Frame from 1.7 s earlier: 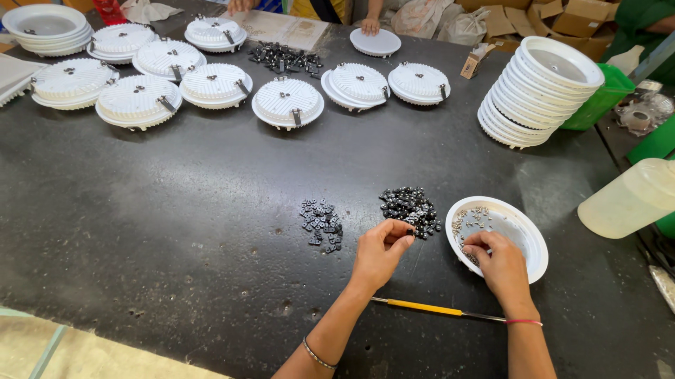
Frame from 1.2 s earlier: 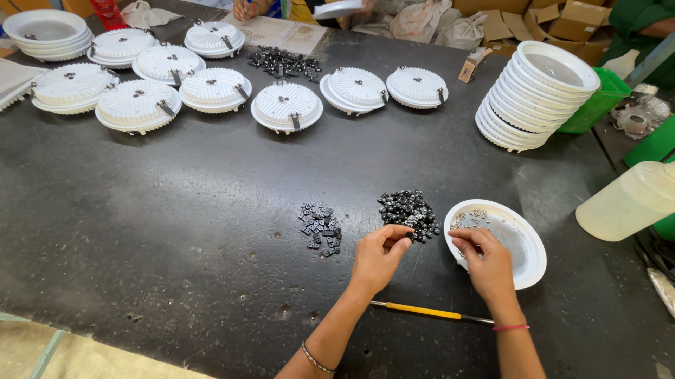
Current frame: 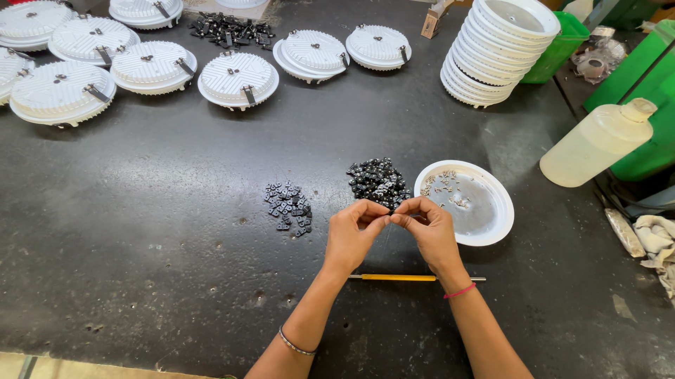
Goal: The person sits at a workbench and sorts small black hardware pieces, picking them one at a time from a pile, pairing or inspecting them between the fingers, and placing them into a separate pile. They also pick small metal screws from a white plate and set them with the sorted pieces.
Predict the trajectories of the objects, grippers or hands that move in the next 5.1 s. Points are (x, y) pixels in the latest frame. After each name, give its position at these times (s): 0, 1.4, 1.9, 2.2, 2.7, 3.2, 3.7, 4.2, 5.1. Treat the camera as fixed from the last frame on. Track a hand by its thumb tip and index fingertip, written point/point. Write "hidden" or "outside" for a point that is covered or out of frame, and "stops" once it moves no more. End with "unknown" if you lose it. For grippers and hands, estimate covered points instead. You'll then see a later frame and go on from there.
small black plastic clip: hidden hidden hidden hidden hidden (315, 181) (375, 203) (377, 201) (381, 207)
left hand: (386, 217)/(384, 212) (361, 196)/(354, 183) (279, 187)/(275, 184) (284, 197)/(281, 193) (301, 195)/(291, 196) (314, 187)/(312, 187) (373, 208)/(370, 199) (376, 206)/(372, 198) (375, 210)/(375, 202)
right hand: (395, 217)/(399, 213) (413, 204)/(411, 198) (415, 205)/(413, 200) (417, 204)/(414, 199) (426, 199)/(424, 195) (453, 201)/(453, 193) (433, 201)/(436, 197) (433, 202)/(436, 201) (397, 211)/(397, 207)

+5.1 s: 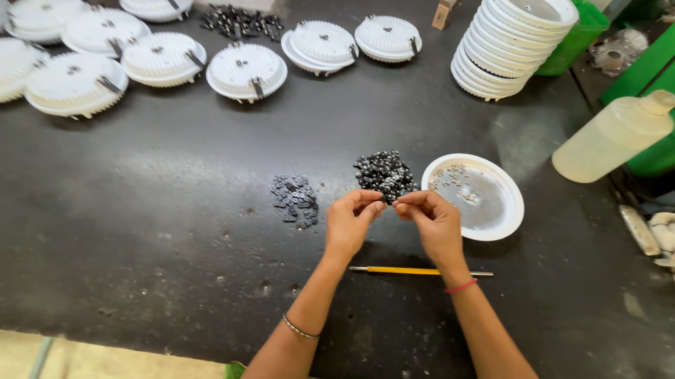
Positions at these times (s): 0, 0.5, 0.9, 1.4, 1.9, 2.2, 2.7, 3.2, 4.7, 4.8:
left hand: (380, 204)/(380, 196) (388, 211)/(387, 204) (388, 209)/(388, 204) (392, 210)/(393, 204) (383, 199)/(379, 195) (379, 199)/(373, 196) (386, 201)/(388, 193) stops
right hand: (402, 205)/(402, 201) (398, 210)/(402, 207) (402, 210)/(405, 199) (404, 209)/(405, 203) (462, 218)/(459, 199) (449, 215)/(439, 200) stops

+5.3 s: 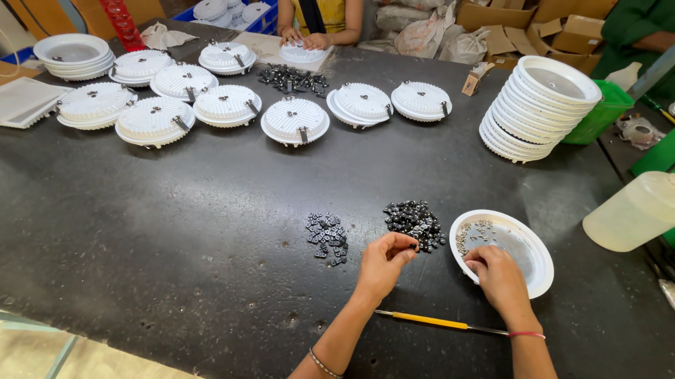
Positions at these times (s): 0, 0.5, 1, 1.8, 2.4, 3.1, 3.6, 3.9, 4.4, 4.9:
yellow-handled screwdriver: (443, 322) (443, 322) (443, 322) (443, 322) (443, 322) (443, 322) (443, 322) (445, 323) (447, 311) (446, 271)
small black plastic clip: (413, 246) (416, 246) (422, 253) (425, 259) (426, 258) (424, 259) (413, 247) (375, 222) stops
left hand: (412, 253)/(414, 244) (414, 251)/(413, 244) (420, 258)/(416, 252) (422, 265)/(421, 259) (423, 266)/(421, 261) (423, 265)/(421, 262) (412, 251)/(405, 244) (376, 228)/(375, 214) (374, 222)/(373, 213) (374, 225)/(375, 222)
right hand: (471, 262)/(470, 260) (453, 248)/(453, 244) (429, 256)/(431, 253) (433, 261)/(428, 254) (432, 260)/(427, 254) (429, 259)/(429, 258) (436, 255)/(435, 243) (417, 321)/(422, 301) (427, 310)/(432, 305) (435, 266)/(433, 259)

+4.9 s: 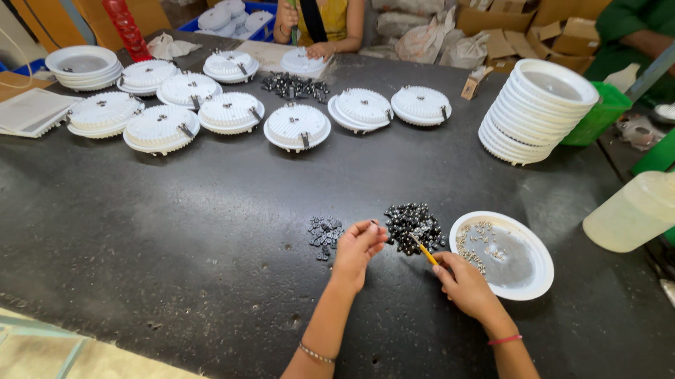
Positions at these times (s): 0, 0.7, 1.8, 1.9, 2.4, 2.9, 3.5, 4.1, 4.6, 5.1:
yellow-handled screwdriver: (445, 274) (465, 262) (445, 274) (444, 274) (442, 275) (444, 276) (447, 277) stops
small black plastic clip: (376, 223) (386, 230) (380, 233) (380, 235) (386, 240) (387, 243) (390, 248) stops
left hand: (373, 229)/(374, 225) (388, 236)/(384, 224) (376, 235)/(379, 227) (378, 236)/(381, 229) (383, 241)/(388, 235) (385, 244)/(389, 237) stops
right hand: (434, 269)/(432, 262) (459, 254)/(458, 249) (419, 259)/(423, 251) (416, 259)/(421, 250) (413, 263)/(417, 256) (413, 265)/(418, 259) (414, 270)/(425, 260) (418, 267)/(427, 263) stops

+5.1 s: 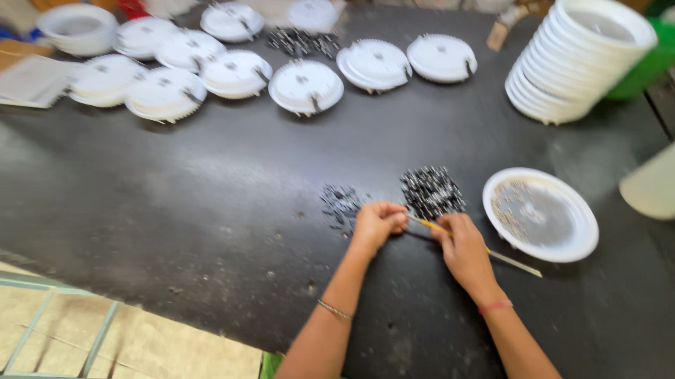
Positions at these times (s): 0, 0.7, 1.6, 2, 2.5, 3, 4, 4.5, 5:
yellow-handled screwdriver: (468, 242) (469, 241) (467, 235) (467, 238) (464, 238) (467, 243) (475, 287) stops
left hand: (405, 212)/(407, 207) (408, 210)/(410, 203) (408, 213)/(410, 207) (408, 208)/(410, 204) (405, 209)/(409, 203) (401, 214)/(406, 208) (421, 205)/(413, 184) (332, 182)/(332, 179) (337, 195)/(340, 189)
right hand: (438, 233)/(444, 226) (437, 232)/(447, 225) (445, 229)/(449, 225) (439, 230)/(448, 223) (440, 230)/(444, 224) (440, 229)/(441, 229) (444, 240)/(447, 238) (448, 236)/(450, 232) (497, 217)/(501, 212)

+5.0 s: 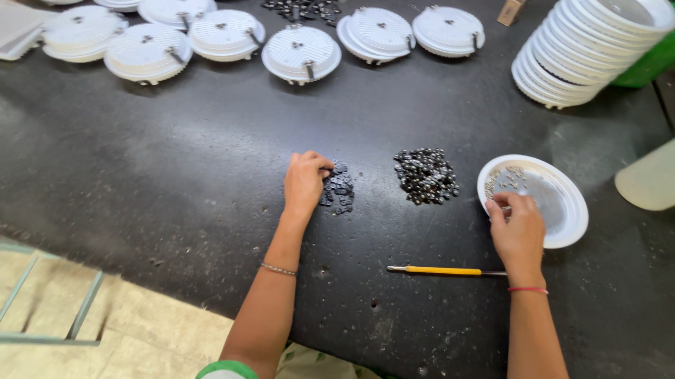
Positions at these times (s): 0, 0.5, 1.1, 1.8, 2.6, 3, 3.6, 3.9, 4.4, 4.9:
small black plastic clip: hidden hidden (418, 191) (431, 200) (431, 202) (429, 204) (430, 206) stops
left hand: (327, 171)/(331, 165) (326, 166)/(323, 163) (413, 195)/(419, 185) (425, 204)/(430, 193) (426, 207)/(429, 198) (426, 207)/(424, 202) stops
right hand: (488, 202)/(493, 198) (468, 207)/(477, 205) (500, 208)/(501, 202) (497, 213)/(499, 209) (480, 200)/(480, 197) (435, 206)/(444, 203) (438, 210)/(445, 208) (442, 209)/(447, 206) (442, 209)/(436, 197) (446, 207)/(439, 199)

